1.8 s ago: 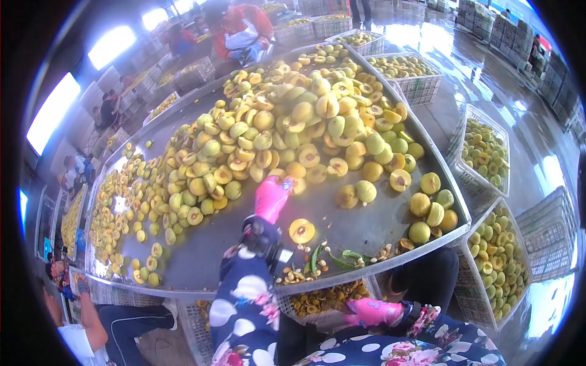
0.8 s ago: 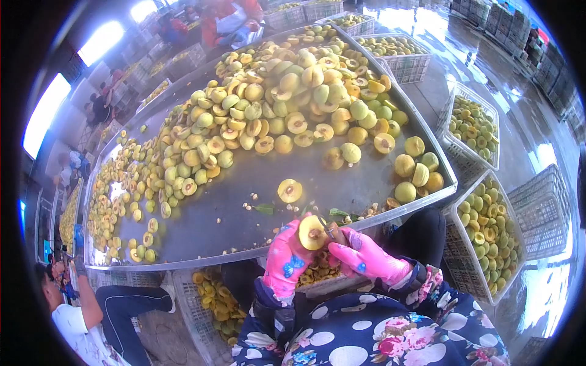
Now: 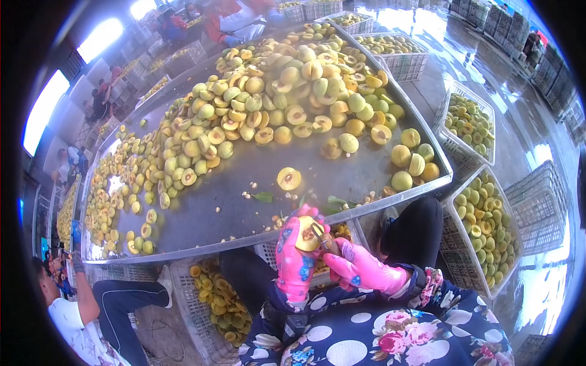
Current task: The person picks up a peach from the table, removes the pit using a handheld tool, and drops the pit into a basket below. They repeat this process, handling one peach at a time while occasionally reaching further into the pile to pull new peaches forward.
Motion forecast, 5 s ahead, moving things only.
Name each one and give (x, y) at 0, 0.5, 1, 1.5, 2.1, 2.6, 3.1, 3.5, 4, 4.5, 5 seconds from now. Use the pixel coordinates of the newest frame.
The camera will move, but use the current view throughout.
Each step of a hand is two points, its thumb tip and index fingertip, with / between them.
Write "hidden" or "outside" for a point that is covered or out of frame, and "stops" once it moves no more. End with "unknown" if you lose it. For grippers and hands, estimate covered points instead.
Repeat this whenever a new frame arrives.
metal pitting tool: (325, 240) (324, 241) (328, 251) (323, 260) (308, 262) (326, 254) (352, 242) (357, 236) (327, 250) (322, 251) (323, 253)
yellow peach half: (308, 233) (314, 236) (319, 239) (318, 247) (303, 249) hidden hidden hidden hidden hidden hidden
yellow peach half: (288, 178) (288, 178) (288, 178) (288, 178) (288, 178) (288, 178) (298, 175) (279, 198) (296, 242) (303, 246) (312, 245)
left hand: (292, 220)/(304, 207) (304, 229)/(306, 214) (311, 224)/(317, 219) (311, 234)/(316, 230) (284, 237)/(291, 229) (189, 266)/(182, 262) (304, 166)/(293, 166) (265, 187)/(283, 181) (275, 230)/(298, 220) (284, 233)/(302, 225) (302, 232)/(310, 226)
right hand: (327, 257)/(327, 259) (326, 262)/(322, 259) (330, 264)/(332, 266) (328, 269)/(337, 283) (325, 275)/(322, 289) (326, 264)/(335, 264) (351, 251)/(359, 254) (356, 246)/(354, 247) (330, 265)/(327, 261) (323, 268)/(326, 267) (324, 267)/(324, 264)

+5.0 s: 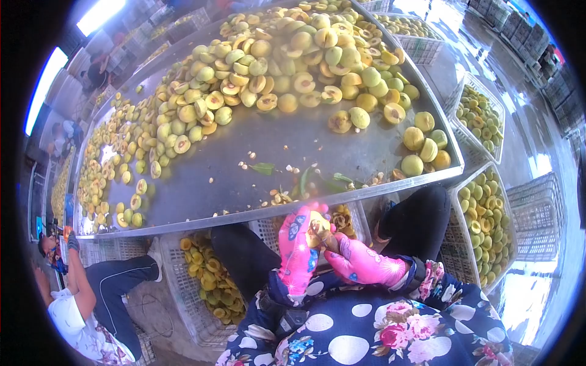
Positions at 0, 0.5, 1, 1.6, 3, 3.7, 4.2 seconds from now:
metal pitting tool: (327, 238) (327, 243) (322, 241) (314, 241) (349, 226) (327, 204) (327, 188)
yellow peach half: (287, 102) (287, 102) (287, 102) (287, 102) (289, 100) (292, 182) (314, 211)
left hand: (306, 213)/(315, 206) (312, 216)/(320, 213) (301, 214)/(310, 209) (296, 216)/(306, 210) (292, 101)/(281, 89) (274, 161)/(299, 158) (302, 197)/(312, 188)
right hand: (327, 253)/(326, 250) (329, 259)/(336, 264) (324, 255)/(336, 264) (319, 254)/(325, 269) (341, 235)/(347, 239) (329, 223)/(327, 214) (319, 206)/(323, 195)

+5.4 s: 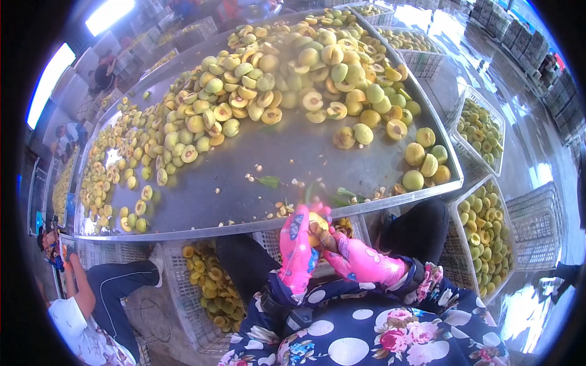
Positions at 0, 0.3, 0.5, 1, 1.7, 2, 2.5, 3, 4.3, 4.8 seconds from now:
metal pitting tool: (325, 239) (329, 245) (324, 248) (324, 260) (358, 217) (357, 184) (346, 200) (339, 234) (320, 247) (315, 240)
yellow peach half: (271, 115) (271, 115) (271, 115) (271, 115) (296, 128) (329, 187) (329, 213) (300, 223) (314, 236) (310, 230)
left hand: (300, 209)/(318, 206) (313, 211)/(327, 214) (305, 214)/(323, 212) (195, 213)/(191, 215) (298, 126)/(295, 126) (334, 186)/(334, 175) (317, 202)/(329, 195) (282, 208)/(298, 199) (300, 215)/(314, 215) (290, 213)/(310, 207)
right hand: (327, 255)/(330, 246) (331, 261)/(333, 263) (332, 259)/(331, 272) (329, 272)/(337, 270) (353, 229)/(350, 225) (344, 195)/(343, 189) (334, 212)/(338, 208) (336, 251)/(341, 226) (321, 263)/(323, 262) (324, 252)/(318, 265)

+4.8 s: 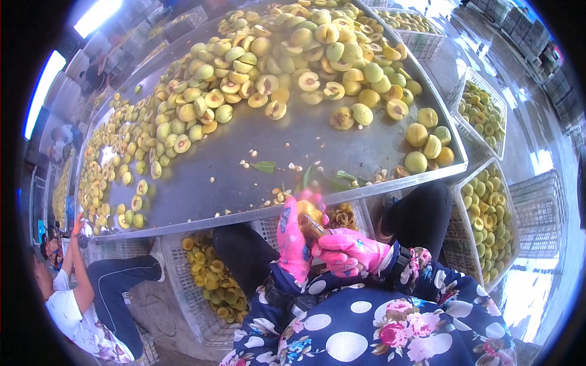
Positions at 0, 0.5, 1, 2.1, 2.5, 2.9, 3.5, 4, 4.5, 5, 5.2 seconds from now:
metal pitting tool: (314, 229) (321, 227) (343, 222) (326, 210) (325, 219) (322, 230) (316, 231) (323, 233) (350, 232) (348, 196) (340, 196)
yellow peach half: (309, 218) (248, 227) hidden hidden hidden hidden hidden hidden hidden hidden hidden
yellow peach half: (276, 110) (276, 110) (276, 110) (308, 202) (315, 210) (315, 215) (314, 219) hidden hidden hidden hidden
yellow peach half: (342, 118) (342, 118) (342, 118) (342, 118) (342, 118) (342, 118) (342, 118) (342, 118) (342, 114) (318, 174) (319, 191)
left hand: (287, 200)/(308, 193) (238, 212)/(243, 203) (266, 104)/(255, 106) (284, 186)/(308, 177) (295, 194)/(315, 188) (303, 196)/(315, 197) (296, 202)/(312, 201) (198, 218)/(190, 212) (354, 124)/(348, 103) (304, 151)/(328, 152) (304, 170)/(327, 166)
right hand: (325, 241)/(318, 256) (333, 244)/(335, 253) (338, 234)/(345, 241) (327, 230)/(330, 231) (324, 239)/(323, 222) (321, 246)/(325, 236) (326, 245)/(327, 260) (326, 245)/(332, 241) (353, 244)/(359, 241) (352, 214)/(349, 199) (345, 217)/(343, 200)

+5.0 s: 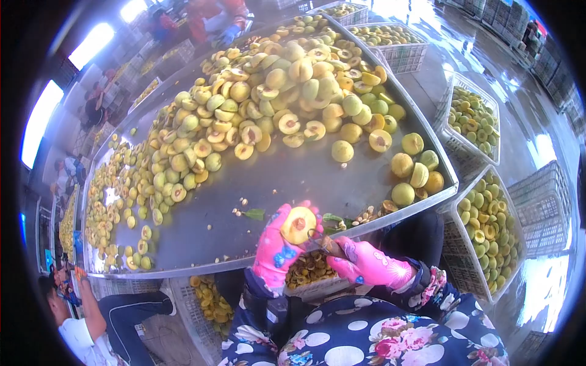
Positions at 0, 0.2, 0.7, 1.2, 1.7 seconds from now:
metal pitting tool: (328, 245) (319, 248) (321, 253) (323, 260) (319, 264)
yellow peach half: (299, 225) (302, 240) (304, 247) (313, 254) (306, 252)
left hand: (283, 207)/(307, 203) (285, 225)/(307, 217) (285, 233)/(306, 222) (300, 240)/(315, 234) (302, 238)/(304, 236)
right hand: (332, 263)/(330, 247) (324, 267)/(323, 250) (327, 272)/(329, 257) (331, 278)/(333, 267) (325, 279)/(326, 263)

